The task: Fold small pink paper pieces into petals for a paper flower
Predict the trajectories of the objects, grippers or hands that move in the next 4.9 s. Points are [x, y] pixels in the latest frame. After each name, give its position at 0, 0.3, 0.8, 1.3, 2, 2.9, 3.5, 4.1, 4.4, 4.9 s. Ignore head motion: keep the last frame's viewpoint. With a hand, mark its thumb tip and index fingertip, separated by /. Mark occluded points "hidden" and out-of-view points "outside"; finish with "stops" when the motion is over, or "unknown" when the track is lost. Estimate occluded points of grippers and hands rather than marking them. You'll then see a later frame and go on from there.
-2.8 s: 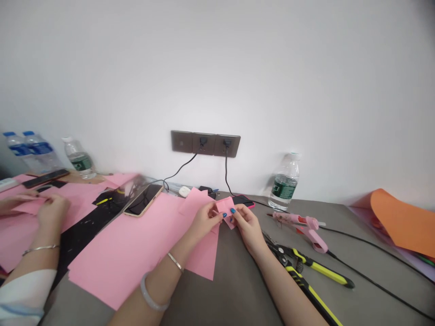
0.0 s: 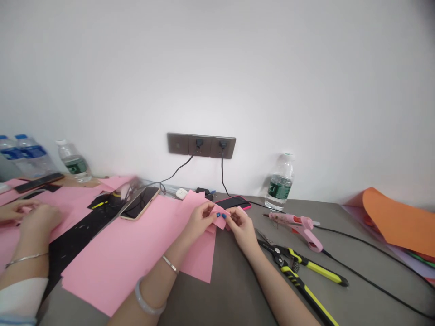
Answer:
small pink folded paper square: [220, 216] [221, 213] [206, 202] [209, 205] [213, 210] [220, 211] [217, 211] [221, 213] [218, 214] [216, 216]
left hand: [222, 213]/[222, 210] [223, 215]/[221, 210] [206, 202]/[201, 197] unknown

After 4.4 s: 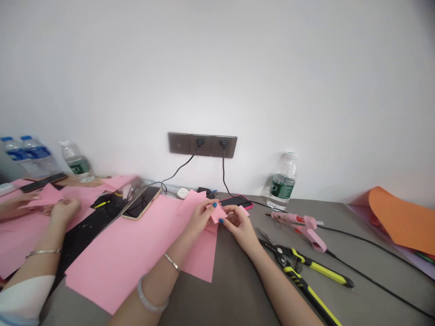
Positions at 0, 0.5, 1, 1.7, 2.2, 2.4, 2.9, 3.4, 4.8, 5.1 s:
small pink folded paper square: [219, 214] [217, 216] [219, 211] [221, 214] [219, 214] [220, 215] [222, 212] [221, 210] [219, 204] [221, 204]
left hand: [219, 205]/[220, 202] [223, 212]/[224, 205] [222, 214]/[222, 206] [219, 210]/[219, 209] [217, 211]/[216, 210] [213, 208]/[216, 206] [215, 206]/[212, 208] [211, 205]/[210, 210] [210, 209]/[210, 206] [212, 211]/[211, 207]
right hand: [220, 217]/[223, 211] [224, 215]/[222, 212] [225, 213]/[225, 214] [224, 214]/[225, 208] [225, 213]/[225, 216] [229, 210]/[229, 217] [235, 208]/[231, 212] [236, 207]/[232, 209] stops

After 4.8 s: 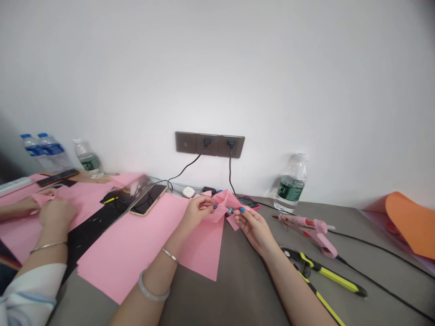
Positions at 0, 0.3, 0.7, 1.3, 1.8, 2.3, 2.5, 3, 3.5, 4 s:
small pink folded paper square: [225, 204] [227, 203] [228, 204] [231, 202] [229, 203] [232, 202] [232, 203] [231, 208] [229, 207] [232, 210]
left hand: [216, 208]/[216, 206] [217, 210]/[217, 206] [224, 209]/[218, 198] [220, 210]/[220, 206] [220, 207]/[215, 199] [221, 203]/[219, 200] [221, 208]/[221, 198] [219, 216]/[231, 219] [220, 214]/[230, 212] [228, 211]/[227, 210]
right hand: [241, 209]/[239, 209] [241, 209]/[241, 208] [238, 210]/[237, 210] [244, 207]/[243, 207] [240, 208]/[239, 207] [240, 208]/[242, 214] [239, 208]/[241, 212] [238, 209]/[236, 209] [236, 210]/[233, 211] [233, 212]/[231, 211]

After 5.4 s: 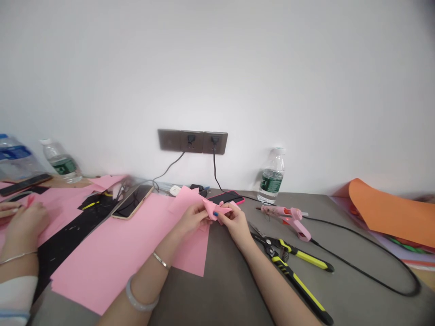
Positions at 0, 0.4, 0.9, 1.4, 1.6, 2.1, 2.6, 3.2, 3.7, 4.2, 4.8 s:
small pink folded paper square: [213, 210] [211, 212] [217, 208] [216, 208] [216, 210] [215, 208] [214, 209] [213, 211] [213, 216] [212, 217] [192, 190]
left hand: [218, 214]/[218, 213] [213, 212]/[211, 217] [216, 209]/[214, 211] [216, 211]/[211, 214] [216, 210]/[213, 214] [212, 204]/[207, 207] [212, 208]/[211, 209] [212, 208]/[214, 208] [214, 210]/[212, 206] [214, 207]/[213, 209] [185, 189]/[185, 191]
right hand: [215, 211]/[220, 214] [213, 212]/[219, 210] [217, 209]/[219, 206] [217, 210]/[219, 201] [216, 211]/[218, 202] [216, 208]/[216, 208] [218, 208]/[217, 211] [218, 209]/[217, 210] [218, 209]/[218, 209] [218, 208]/[216, 208] [225, 203]/[222, 201]

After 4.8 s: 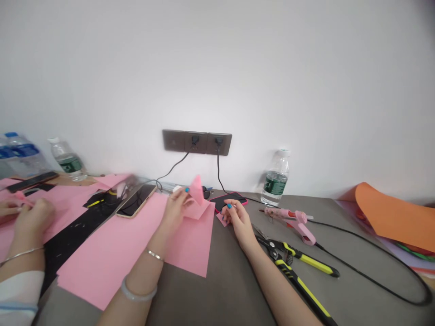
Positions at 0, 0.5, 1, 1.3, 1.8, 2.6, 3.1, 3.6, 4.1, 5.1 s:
small pink folded paper square: [196, 190] [158, 184] [170, 182] [175, 184] [202, 198] [217, 211] [215, 216] [216, 218] [216, 219] [213, 214]
left hand: [189, 189]/[188, 191] [159, 192]/[159, 187] [169, 190]/[170, 187] [178, 190]/[176, 190] [204, 201]/[201, 200] [215, 212]/[216, 208] [219, 212]/[205, 221] [219, 214]/[215, 210] [219, 213]/[218, 212] [214, 210]/[212, 212]
right hand: [229, 204]/[225, 202] [229, 203]/[224, 203] [228, 204]/[223, 204] [227, 204]/[223, 205] [223, 207]/[222, 204] [221, 209]/[221, 211] stops

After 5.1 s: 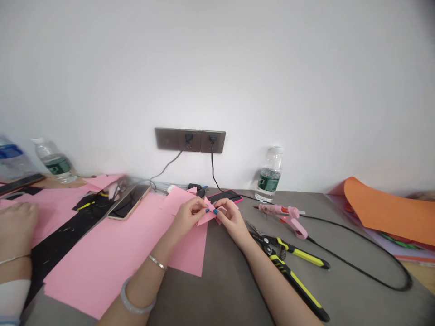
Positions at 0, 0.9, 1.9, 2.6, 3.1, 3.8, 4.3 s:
right hand: [215, 209]/[216, 208] [211, 210]/[211, 212] [208, 215]/[206, 215] [207, 220]/[204, 219] [215, 208]/[216, 212] [216, 207]/[217, 212] [217, 205]/[220, 215]

